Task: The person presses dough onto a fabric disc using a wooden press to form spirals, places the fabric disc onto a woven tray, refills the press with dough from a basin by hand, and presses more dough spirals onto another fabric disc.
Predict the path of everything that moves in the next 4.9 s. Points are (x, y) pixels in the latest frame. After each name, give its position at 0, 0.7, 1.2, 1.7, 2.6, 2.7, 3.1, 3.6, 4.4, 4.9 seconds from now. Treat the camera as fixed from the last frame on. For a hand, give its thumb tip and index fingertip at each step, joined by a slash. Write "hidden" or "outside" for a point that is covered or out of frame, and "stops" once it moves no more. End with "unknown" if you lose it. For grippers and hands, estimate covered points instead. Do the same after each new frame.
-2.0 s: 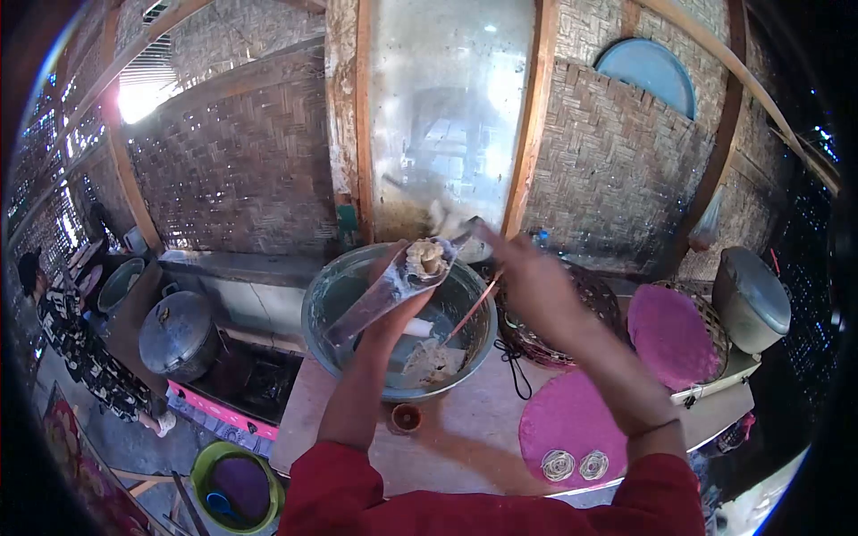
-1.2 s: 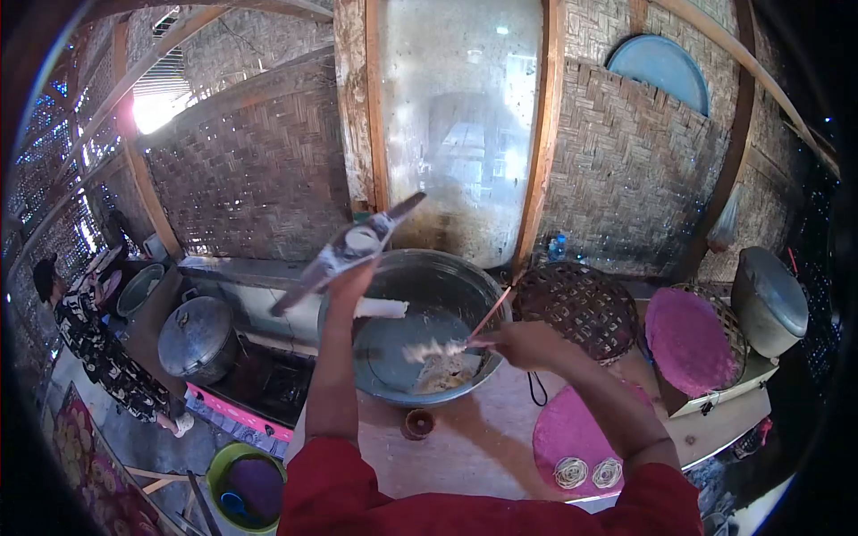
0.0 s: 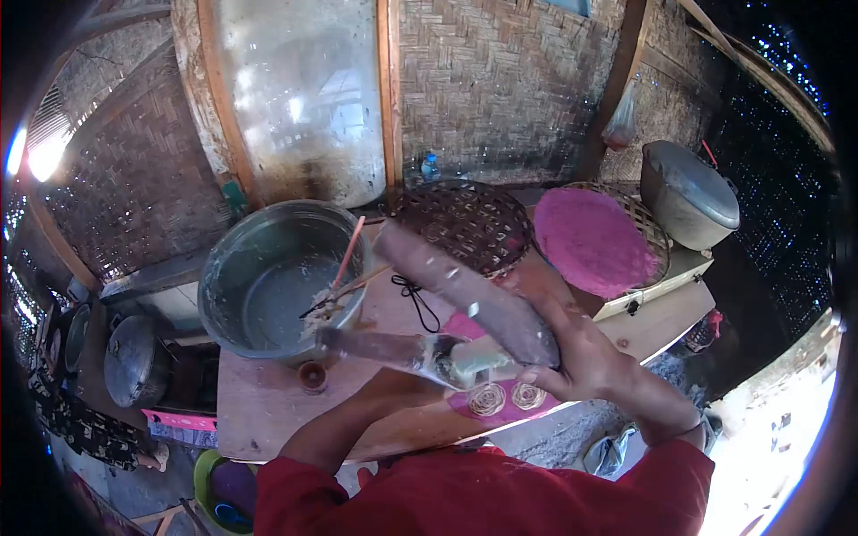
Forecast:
wooden press handle with brass cylinder: (440, 359) (595, 336) (584, 346) (590, 340) (567, 329) (564, 328) (540, 332) (537, 329) (512, 335) (497, 344)
wooden press handle with white plunger: (507, 328) (632, 296) (605, 317) (612, 315) (592, 308) (592, 306) (560, 310) (557, 310) (533, 316) (514, 326)
left hand: (467, 398)/(477, 361) (554, 225)/(576, 204) (525, 279)/(549, 274) (520, 278)/(539, 276) (500, 259)/(521, 264) (494, 254)/(515, 258) (458, 268)/(469, 273) (451, 270)/(463, 272) (426, 276)/(438, 281) (406, 293)/(413, 299)
right hand: (519, 371)/(528, 280) (663, 331)/(609, 381) (632, 336)/(612, 364) (639, 337)/(635, 360) (613, 333)/(604, 352) (610, 322)/(596, 345) (580, 319)/(581, 346) (581, 315)/(583, 341) (555, 319)/(550, 345) (539, 321)/(544, 350)

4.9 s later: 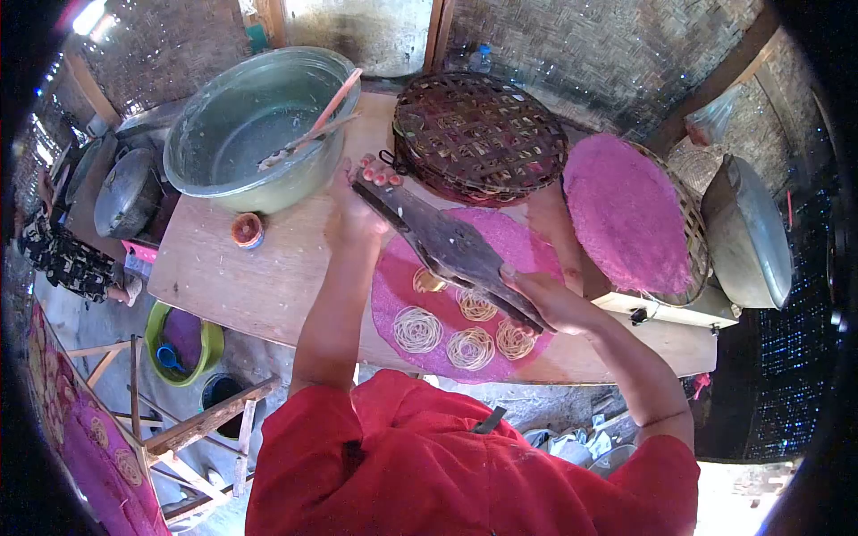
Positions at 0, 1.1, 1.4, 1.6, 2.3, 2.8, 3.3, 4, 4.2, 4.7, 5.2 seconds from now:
wooden press handle with brass cylinder: (440, 268) (443, 259) (548, 285) (564, 292) (562, 283) (552, 282) (488, 310) (210, 238) (166, 154) (85, 102) (183, 75)
wooden press handle with white plunger: (456, 249) (461, 243) (562, 270) (575, 279) (573, 272) (559, 272) (513, 286) (233, 206) (235, 95) (236, 49) (237, 117)
wooden-handled dough spatula: (310, 139) (310, 139) (310, 139) (310, 139) (310, 139) (310, 139) (310, 139) (310, 139) (310, 139) (310, 139) (280, 147)
left hand: (357, 159)/(360, 167) (349, 138)/(365, 153) (474, 176)/(486, 194) (497, 192)/(506, 208) (506, 174)/(506, 193) (494, 180)/(492, 199) (522, 330)/(531, 275) (291, 265)/(322, 222) (184, 194)/(198, 149) (97, 78)/(101, 67) (196, 75)/(186, 63)
right hand: (508, 265)/(502, 309) (513, 261)/(503, 296) (604, 289)/(597, 327) (610, 296)/(606, 326) (610, 296)/(604, 327) (589, 295)/(586, 320) (614, 297)/(596, 302) (89, 278)/(44, 228) unknown

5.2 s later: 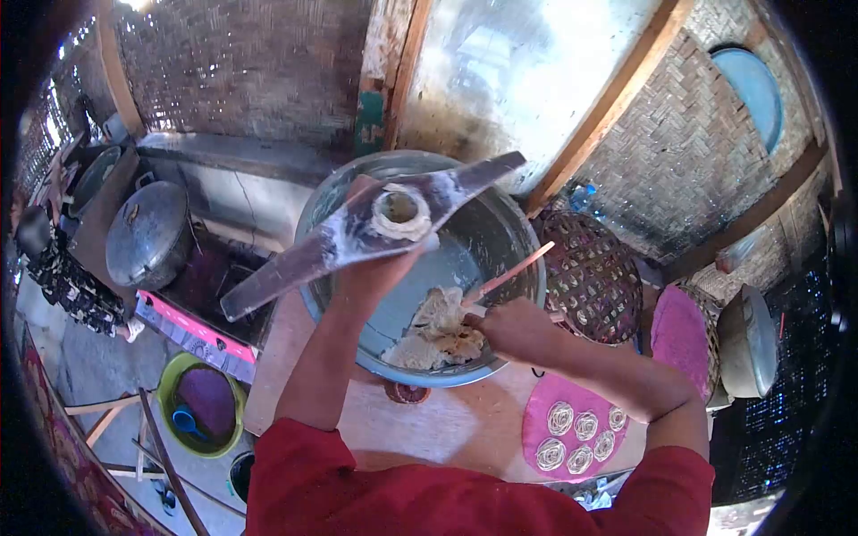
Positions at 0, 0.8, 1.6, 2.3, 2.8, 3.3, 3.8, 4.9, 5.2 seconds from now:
wooden press handle with brass cylinder: (397, 214) (458, 245) (458, 215) (447, 194) (460, 205) (452, 201) (344, 139) (591, 437) (605, 444)
wooden press handle with white plunger: (429, 244) (429, 244) (429, 244) (429, 244) (429, 244) (429, 244) (429, 244) (687, 447) (669, 441)
wooden-handled dough spatula: (473, 316) (632, 317) (646, 238) (647, 240) (659, 263) (567, 254) (490, 317) (517, 312) (517, 312)
left hand: (426, 228)/(410, 199) (473, 267)/(467, 234) (484, 223)/(467, 205) (471, 197)/(453, 176) (492, 219)/(477, 193) (466, 207)/(458, 178) (391, 155)/(360, 124) (585, 460)/(612, 436) (605, 477)/(624, 442)
right hand: (491, 335)/(484, 327) (664, 336)/(646, 311) (699, 299)/(694, 252) (687, 285)/(682, 246) (695, 319)/(697, 271) (601, 312)/(595, 259) (519, 326)/(503, 313) (668, 489)/(722, 421) (664, 477)/(696, 417)

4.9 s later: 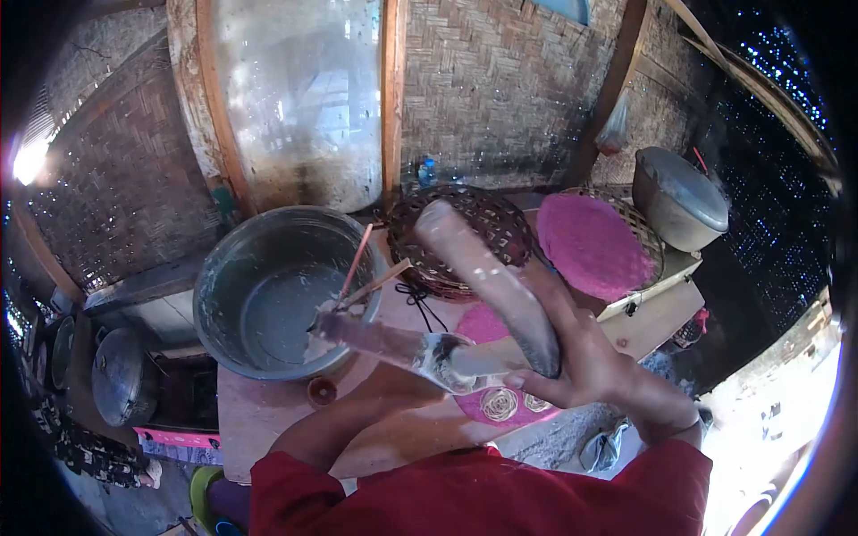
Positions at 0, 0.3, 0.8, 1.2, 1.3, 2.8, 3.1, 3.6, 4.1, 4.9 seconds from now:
wooden press handle with brass cylinder: (445, 362) (489, 365) (553, 294) (555, 308) (555, 309) (541, 310) (531, 309) (525, 311) (519, 313) (484, 323)
wooden press handle with white plunger: (520, 322) (535, 327) (581, 281) (572, 292) (571, 294) (554, 295) (543, 293) (536, 294) (529, 297) (492, 305)
left hand: (456, 386)/(472, 352) (513, 397)/(517, 354) (533, 220)/(476, 213) (542, 241)/(503, 249) (535, 245)/(501, 254) (520, 247)/(493, 250) (499, 245)/(477, 255) (485, 247)/(463, 262) (477, 252)/(458, 263) (436, 264)/(420, 275)
right hand: (514, 378)/(526, 270) (541, 368)/(533, 287) (612, 338)/(592, 334) (601, 320)/(589, 336) (601, 319)/(590, 334) (585, 325)/(575, 334) (575, 309)/(566, 333) (568, 315)/(561, 329) (564, 311)/(565, 330) (529, 313)/(529, 342)

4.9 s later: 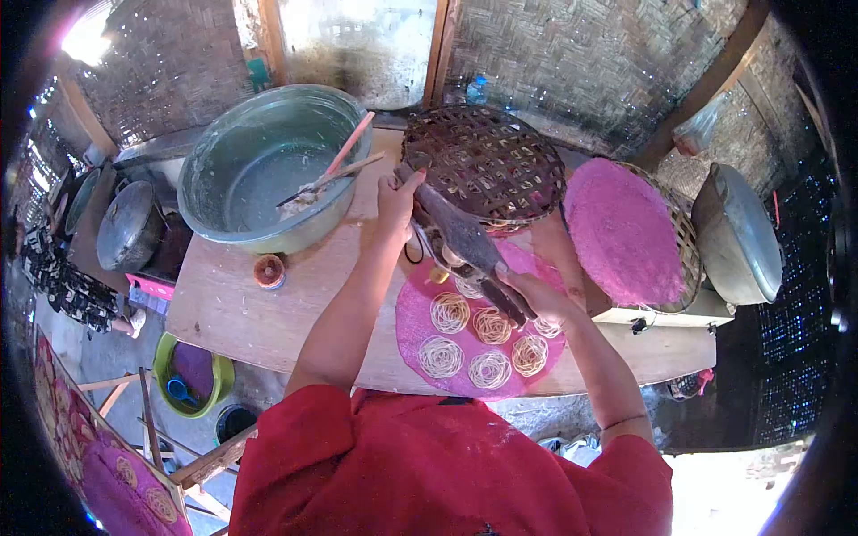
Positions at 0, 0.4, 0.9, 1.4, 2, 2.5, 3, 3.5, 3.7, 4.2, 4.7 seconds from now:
wooden press handle with brass cylinder: (449, 256) (443, 253) (441, 252) (448, 249) (411, 295) (411, 296) (414, 297) (539, 282) (631, 302) (641, 295) (635, 287)
wooden press handle with white plunger: (468, 240) (462, 235) (463, 238) (467, 235) (428, 280) (428, 280) (428, 284) (583, 256) (679, 279) (688, 284) (679, 275)
left hand: (422, 171)/(403, 178) (414, 163)/(392, 168) (417, 167)/(395, 171) (427, 163)/(398, 171) (373, 218)/(350, 224) (367, 214)/(343, 217) (372, 228)/(353, 226) (413, 245)/(403, 213) (408, 349)/(402, 338) (413, 366)/(408, 358) (406, 362)/(397, 358)
right hand: (501, 266)/(494, 303) (502, 268)/(503, 305) (497, 272)/(499, 303) (500, 274)/(495, 286) (479, 303)/(484, 338) (479, 305)/(484, 335) (471, 305)/(470, 325) (612, 325)/(557, 330) (663, 349)/(605, 349) (660, 352)/(603, 347) (653, 345)/(595, 336)

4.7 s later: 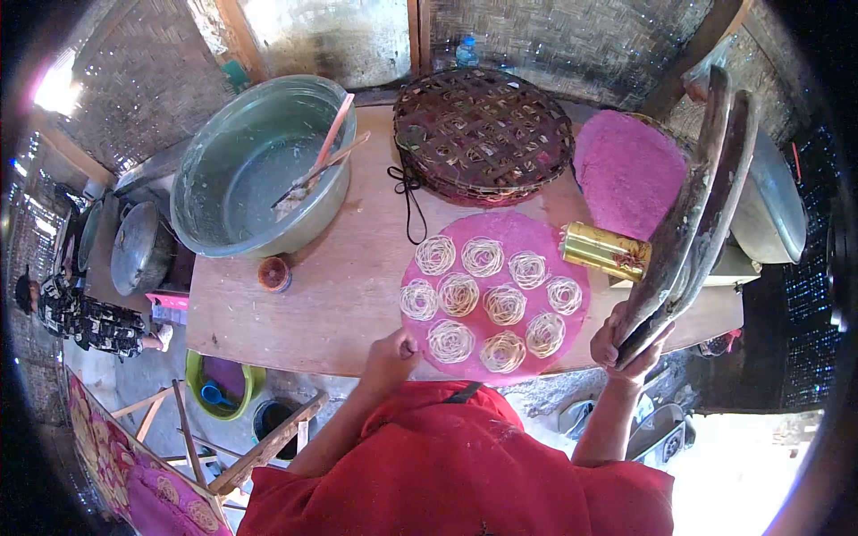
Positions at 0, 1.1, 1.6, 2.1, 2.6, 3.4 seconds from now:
wooden press handle with brass cylinder: (657, 261) (515, 321) (505, 338) (504, 335) (528, 327) (495, 298)
wooden press handle with white plunger: (705, 248) (544, 307) (529, 323) (525, 322) (547, 318) (513, 285)
pink fabric disc: (495, 297) (423, 303) stops
left hand: (420, 351)/(410, 348) (448, 169)/(486, 207) (445, 206)/(466, 235) (438, 197)/(460, 232) (476, 199)/(488, 233) (405, 160)/(418, 197)
right hand: (678, 327)/(614, 318) (592, 333)/(554, 371) (573, 348)/(556, 396) (570, 353)/(561, 400) (593, 348)/(568, 385) (503, 327)/(493, 318)

